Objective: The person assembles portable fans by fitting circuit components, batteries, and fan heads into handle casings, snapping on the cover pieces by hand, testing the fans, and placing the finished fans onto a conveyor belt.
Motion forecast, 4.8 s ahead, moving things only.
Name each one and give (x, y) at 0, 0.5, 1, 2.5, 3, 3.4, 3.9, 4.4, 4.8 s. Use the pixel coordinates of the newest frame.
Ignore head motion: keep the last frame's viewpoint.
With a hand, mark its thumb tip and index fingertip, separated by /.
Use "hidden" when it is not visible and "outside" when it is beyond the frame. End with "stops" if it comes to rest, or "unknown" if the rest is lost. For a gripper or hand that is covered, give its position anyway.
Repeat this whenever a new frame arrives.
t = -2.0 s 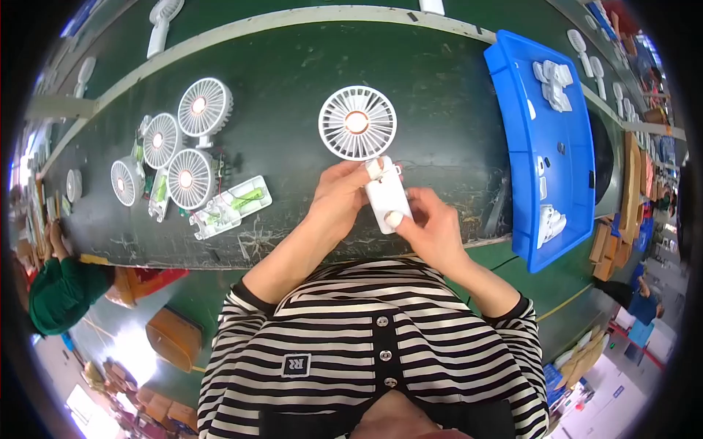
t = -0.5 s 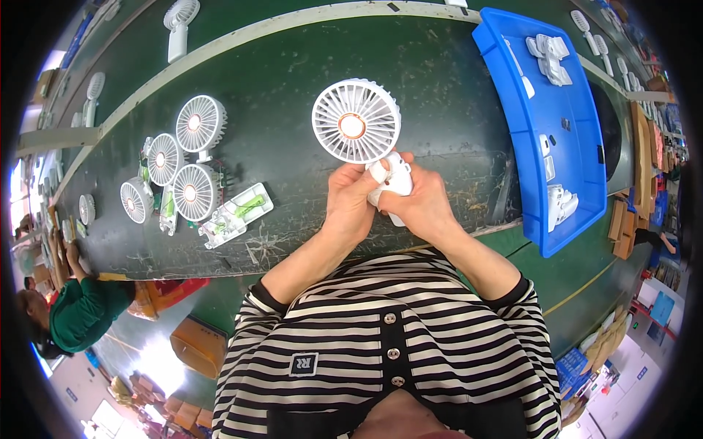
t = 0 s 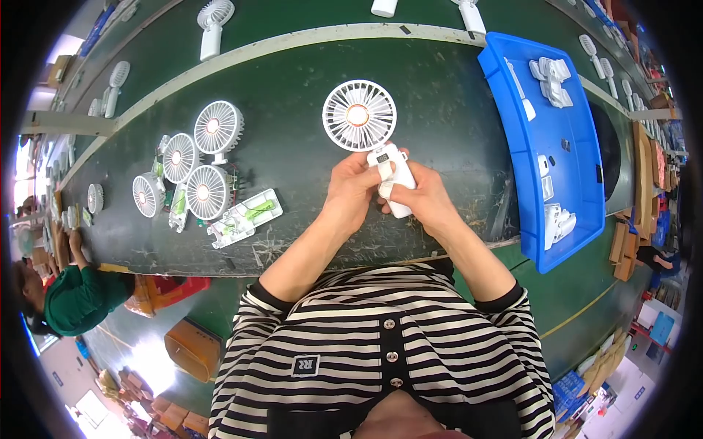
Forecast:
white handheld fan with closed handle: (368, 136) (362, 115) outside (468, 11) stops
white fan with open battery handle: (218, 130) (218, 130) (218, 130) (422, 136) (392, 133) (386, 140) (378, 141) (349, 129) (350, 135)
left hand: (386, 156)/(390, 146) (375, 144)/(378, 134) (395, 159)/(395, 155) (368, 160)/(367, 133) (358, 168)/(358, 152) (359, 142)/(380, 160) (376, 164)/(379, 167) (355, 148)/(363, 151) (353, 153)/(363, 152)
right hand: (384, 187)/(383, 177) (383, 171)/(379, 156) (376, 7)/outside (426, 139)/(446, 100) (413, 112)/(408, 90) (402, 113)/(399, 93) (390, 111)/(381, 98) (393, 177)/(397, 156) (382, 180)/(381, 172)

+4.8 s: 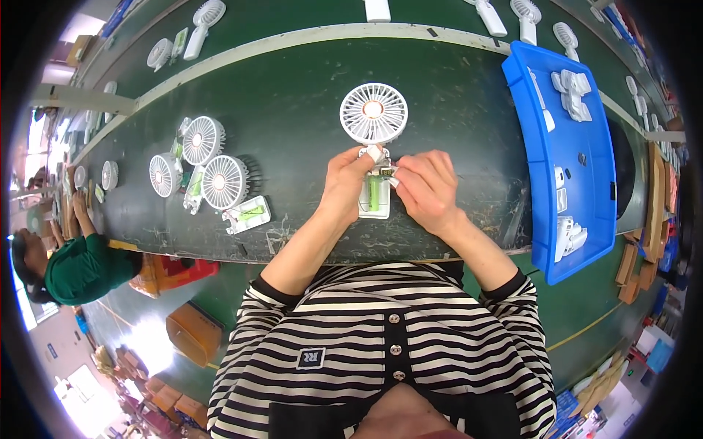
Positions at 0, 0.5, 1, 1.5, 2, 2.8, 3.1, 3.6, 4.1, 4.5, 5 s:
white fan with open battery handle: (373, 132) (388, 138) (385, 145) (386, 147) (388, 149) (389, 152) (390, 152) stops
left hand: (374, 150)/(384, 150) (385, 160)/(395, 159) (376, 159)/(388, 165) (374, 172)/(395, 167) (376, 173)/(395, 170) (366, 165)/(388, 168) (373, 170)/(393, 174) (388, 183)/(397, 182) (388, 187)/(395, 184) (391, 202)/(398, 182) (393, 202)/(398, 184)
right hand: (401, 179)/(401, 170) (402, 195)/(402, 190) (408, 189)/(405, 181) (417, 179)/(414, 171) (415, 177)/(409, 169) (415, 187)/(406, 178) (411, 193)/(407, 182) (408, 195)/(408, 189) stops

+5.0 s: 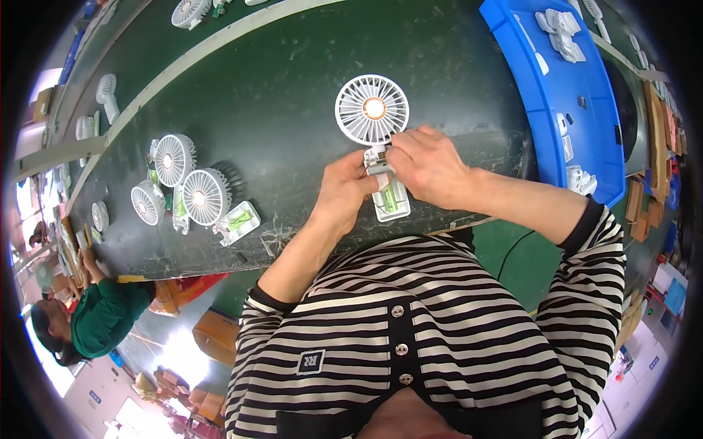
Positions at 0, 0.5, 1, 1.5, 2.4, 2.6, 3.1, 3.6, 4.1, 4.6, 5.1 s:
white fan with open battery handle: (375, 130) (374, 126) (364, 120) (346, 110) (349, 108) (333, 99) (359, 117) (384, 175) (354, 114) (345, 121) (350, 122)
white fan with open battery handle: (193, 12) (193, 12) (193, 12) (193, 12) (193, 12) (193, 12) outside (249, 91) (217, 137) stops
bunch of white handle covers: (580, 181) (580, 181) (580, 181) (580, 181) (580, 181) (580, 181) (580, 181) (580, 181) (580, 181) (580, 181) (564, 144)
left hand: (386, 178)/(388, 157) (373, 138)/(386, 147) (380, 144)/(386, 141) (377, 126)/(378, 119) (379, 133)/(374, 122) (351, 120)/(357, 111) (374, 140)/(379, 132) (352, 126)/(356, 117) (367, 137)/(372, 127) (358, 142)/(366, 137) (362, 143)/(373, 139)
right hand: (401, 170)/(404, 164) (401, 162)/(402, 158) (400, 160)/(397, 147) (383, 159)/(391, 143) (374, 141)/(388, 102) (366, 127)/(363, 82) outside (301, 115)/(292, 67) (397, 176)/(412, 129) (555, 184)/(562, 172) (548, 175)/(577, 144)

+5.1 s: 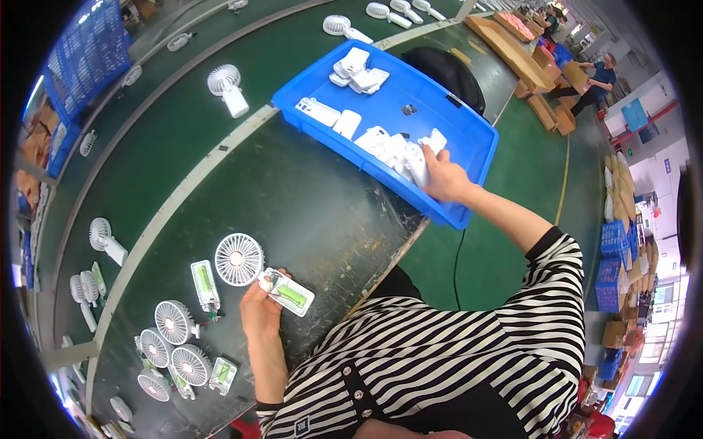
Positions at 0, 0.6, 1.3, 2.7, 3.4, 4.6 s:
bunch of white handle covers: (413, 158) (346, 117) (356, 116) stops
white handle cover: hidden hidden (338, 199) (292, 287) (300, 289) (301, 290)
right hand: (420, 191)/(425, 145) (366, 135)/(363, 108) (353, 218)/(337, 188) (306, 297)/(284, 265) (306, 297)/(311, 282) (318, 304)/(313, 274)

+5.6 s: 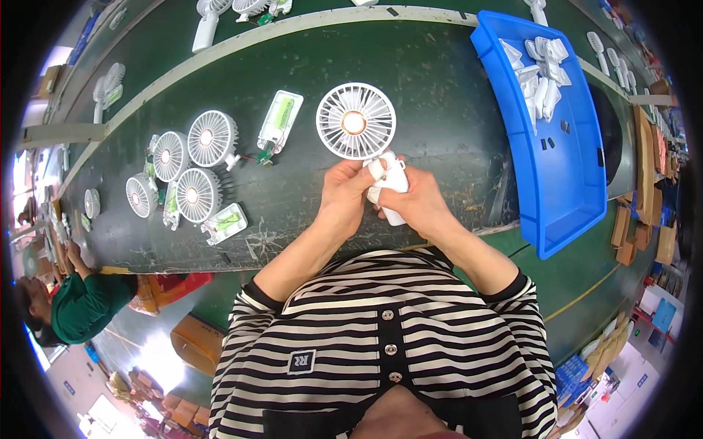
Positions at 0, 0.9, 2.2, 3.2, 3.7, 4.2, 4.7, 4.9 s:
white fan with open battery handle: (362, 140) (363, 136) (355, 127) (355, 128) (357, 127) (359, 128) (354, 129) (352, 125)
white handle cover: (392, 189) (394, 181) (379, 169) (376, 173) stops
left hand: (382, 164)/(389, 156) (380, 156)/(390, 147) (363, 139)/(375, 142) (345, 134)/(372, 138) (359, 135)/(378, 141) (371, 144)/(379, 146) (362, 148)/(373, 146) (364, 144)/(375, 140)
right hand: (374, 192)/(376, 184) (376, 188)/(381, 176) (384, 190)/(396, 150) (385, 191)/(384, 150) (380, 190)/(383, 147) (385, 213)/(396, 162) (376, 191)/(383, 189) (373, 190)/(377, 189)

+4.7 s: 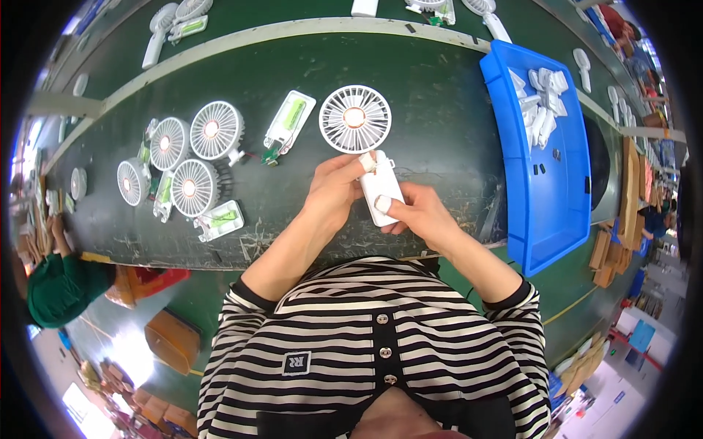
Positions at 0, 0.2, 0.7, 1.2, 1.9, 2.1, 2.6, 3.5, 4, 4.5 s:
white fan with open battery handle: (361, 137) (360, 134) (352, 136) (359, 138) (373, 138) (369, 136) (372, 119) (358, 137) (363, 145) (364, 144)
white fan with open battery handle: (428, 5) (428, 5) (428, 5) outside (248, 104) stops
white fan with open battery handle: (192, 12) (192, 12) (192, 12) (192, 12) outside outside (173, 98) (197, 102) stops
white handle cover: (382, 191) (382, 186) (369, 186) (374, 190) (396, 185) (397, 184) (391, 195) (420, 159) (421, 146) (421, 146)
left hand: (369, 157)/(377, 156) (371, 153)/(381, 151) (358, 153)/(366, 153) (367, 157)/(373, 158) (386, 153)/(393, 157) (386, 155)/(394, 157) (371, 145)/(380, 141) (360, 151)/(374, 154) (369, 192)/(375, 170) (371, 191)/(378, 171)
right hand: (379, 201)/(383, 200) (376, 199)/(377, 199) (418, 58)/(431, 53) (423, 8)/outside (227, 28)/(230, 14) (239, 23)/(244, 2) (206, 146)/(198, 107) (417, 183)/(435, 151) (388, 183)/(383, 172) (394, 175)/(385, 166)

